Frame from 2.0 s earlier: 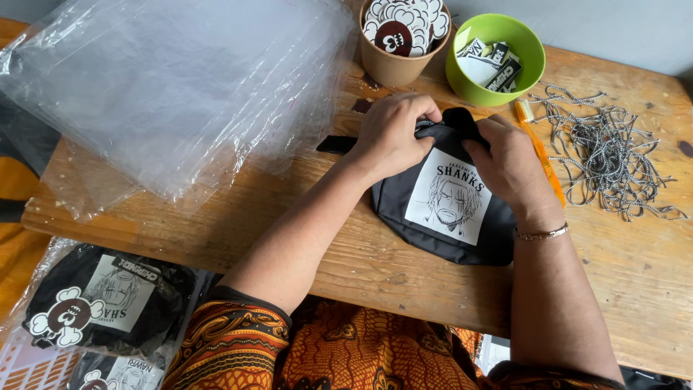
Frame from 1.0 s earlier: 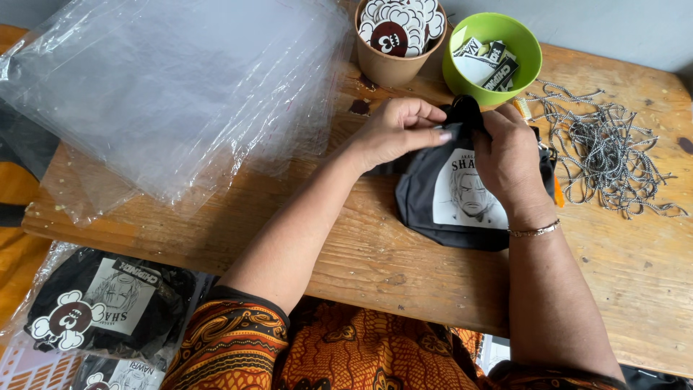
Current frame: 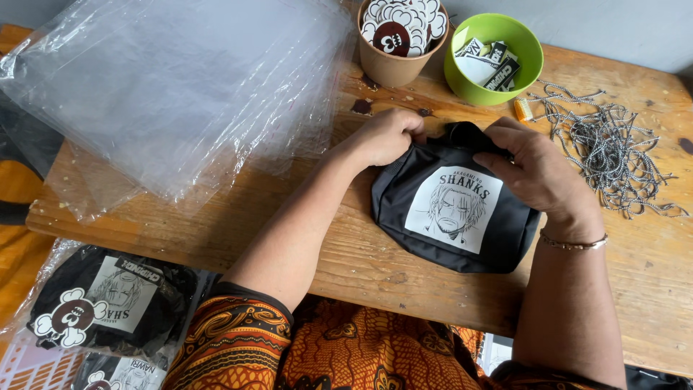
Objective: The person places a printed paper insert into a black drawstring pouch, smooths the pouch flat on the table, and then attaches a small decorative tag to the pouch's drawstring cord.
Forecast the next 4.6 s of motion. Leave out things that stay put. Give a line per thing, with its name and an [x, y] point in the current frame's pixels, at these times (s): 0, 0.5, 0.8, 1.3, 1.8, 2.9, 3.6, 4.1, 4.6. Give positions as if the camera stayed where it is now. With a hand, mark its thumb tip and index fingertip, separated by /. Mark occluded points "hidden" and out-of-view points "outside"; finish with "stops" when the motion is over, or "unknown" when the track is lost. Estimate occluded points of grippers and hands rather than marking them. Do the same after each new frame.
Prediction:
black pouch with white Shanks print: [455, 203] [456, 207] [453, 210] [447, 220] [436, 215] [440, 216] [441, 228] [441, 223] [439, 208]
left hand: [399, 140]/[419, 149] [411, 148]/[415, 165] [428, 145]/[394, 144] [413, 166]/[404, 163] [426, 141]/[427, 146] [449, 158]/[435, 155] [448, 172]/[433, 162] [446, 158]/[431, 154] [429, 152]/[413, 146]
right hand: [477, 160]/[492, 162] [473, 161]/[487, 166] [477, 166]/[480, 168] [467, 177]/[458, 168] [449, 188]/[450, 171] [440, 171]/[446, 144] [436, 180]/[455, 192] [444, 185]/[462, 183] [485, 169]/[493, 144]

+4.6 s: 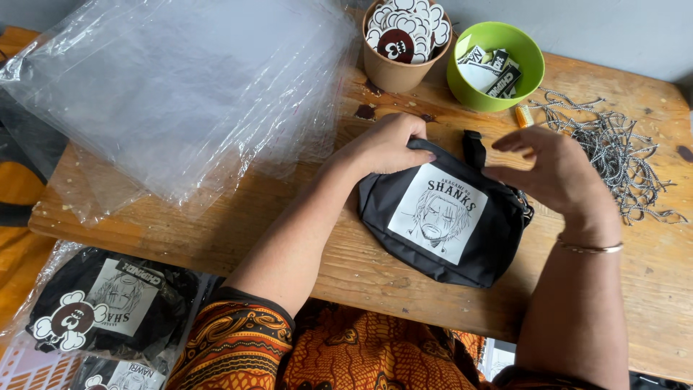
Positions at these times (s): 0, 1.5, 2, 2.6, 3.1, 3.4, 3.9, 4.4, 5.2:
black pouch with white Shanks print: [442, 213] [431, 220] [431, 226] [427, 228] [424, 230] [426, 231] [439, 225] [444, 223] [447, 223]
left hand: [432, 158]/[417, 151] [461, 188]/[443, 159] [453, 179]/[434, 165] [431, 202]/[436, 160] [429, 186]/[418, 171] [425, 208]/[415, 180] [436, 184]/[437, 160] [426, 214]/[436, 171] [435, 185]/[429, 175]
right hand: [488, 174]/[495, 150] [462, 177]/[451, 155] [449, 197]/[441, 166] [454, 187]/[448, 180] [449, 181]/[449, 179] [441, 180]/[441, 175] [456, 172]/[468, 177] [458, 168]/[463, 173] [469, 162]/[469, 173]

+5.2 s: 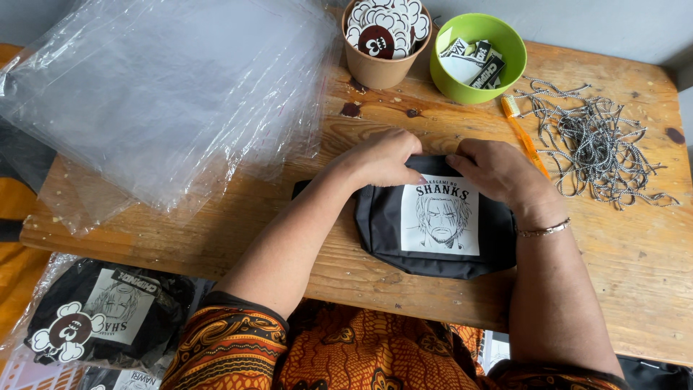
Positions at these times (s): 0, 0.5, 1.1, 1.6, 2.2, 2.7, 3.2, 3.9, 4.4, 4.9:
black pouch with white Shanks print: [436, 217] [433, 199] [426, 197] [431, 199] [428, 193] [431, 198] [427, 204] [425, 209] stops
left hand: [421, 179]/[416, 170] [427, 147]/[431, 102] [417, 161]/[429, 133] [428, 191]/[427, 146] [430, 190]/[422, 146] [428, 191]/[422, 143] [411, 163]/[411, 154] [408, 179]/[395, 166] [395, 194]/[397, 158] [398, 180]/[394, 158]
right hand: [456, 154]/[458, 166] [455, 144]/[460, 153] [442, 135]/[465, 112] [414, 194]/[443, 157] [396, 196]/[438, 147] [456, 160]/[472, 135] [435, 169]/[440, 148] [431, 163]/[452, 164] stops

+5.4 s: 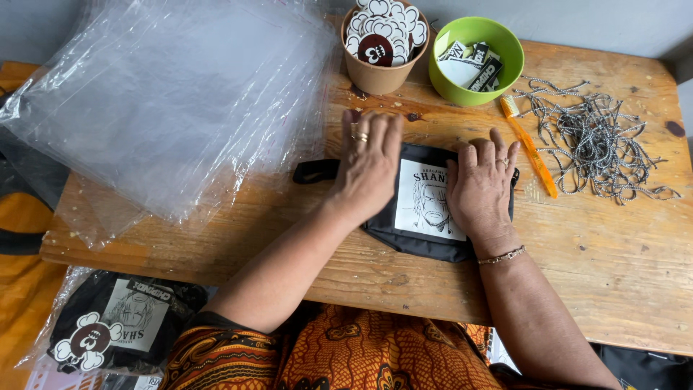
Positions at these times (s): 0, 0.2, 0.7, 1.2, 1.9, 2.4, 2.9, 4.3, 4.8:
black pouch with white Shanks print: [433, 202] [432, 202] [418, 187] [420, 186] [419, 186] [417, 187] [421, 185] [411, 198] [427, 206]
left hand: [388, 158]/[399, 117] [429, 191]/[421, 154] [421, 183]/[411, 141] [418, 184]/[417, 144] [418, 184]/[409, 142] [416, 182]/[406, 136] [436, 185]/[422, 145] [372, 165]/[369, 148] [387, 169]/[386, 158]
right hand: [447, 163]/[459, 149] [448, 161]/[461, 135] [420, 193]/[452, 152] [413, 188]/[443, 147] [442, 177]/[487, 142] [417, 188]/[451, 144] [421, 187]/[457, 146] [475, 168]/[491, 139] [473, 177]/[493, 124]

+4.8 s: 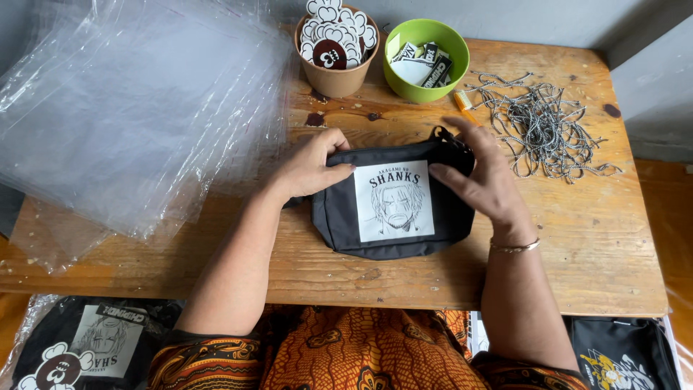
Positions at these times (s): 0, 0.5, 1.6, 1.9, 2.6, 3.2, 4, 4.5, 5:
black pouch with white Shanks print: [393, 199] [390, 211] [389, 212] [385, 213] [383, 215] [399, 189] [384, 177] stops
left hand: [352, 167]/[351, 156] [353, 169]/[354, 161] [353, 167]/[352, 162] [352, 167]/[351, 160] [353, 167]/[354, 159] [362, 152]/[351, 145] [372, 167]/[371, 150] [384, 194]/[374, 152] [382, 196]/[373, 156]
right hand: [432, 167]/[446, 115] [428, 178]/[437, 143] [422, 181]/[435, 148] [427, 182]/[433, 170] [423, 188]/[437, 184] [455, 169]/[459, 152] [395, 196]/[409, 158] [407, 199]/[433, 158] [366, 189]/[377, 152]

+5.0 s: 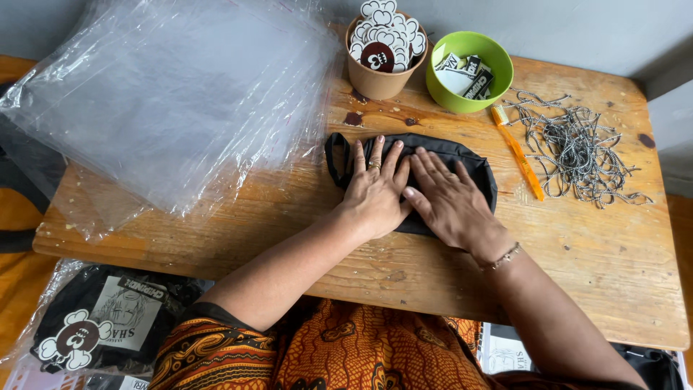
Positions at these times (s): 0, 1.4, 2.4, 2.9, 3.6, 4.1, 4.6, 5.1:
left hand: [414, 200]/[408, 160] [420, 200]/[405, 158] [416, 200]/[405, 159] [468, 204]/[450, 160] [435, 163]/[398, 118] [428, 195]/[401, 157] [414, 178]/[407, 143] [415, 177]/[406, 141]
right hand: [401, 191]/[413, 156] [425, 186]/[460, 148] [409, 192]/[432, 151] [442, 187]/[461, 150] [435, 184]/[460, 150] [432, 184]/[459, 151] [422, 186]/[444, 146] [470, 183]/[467, 183]

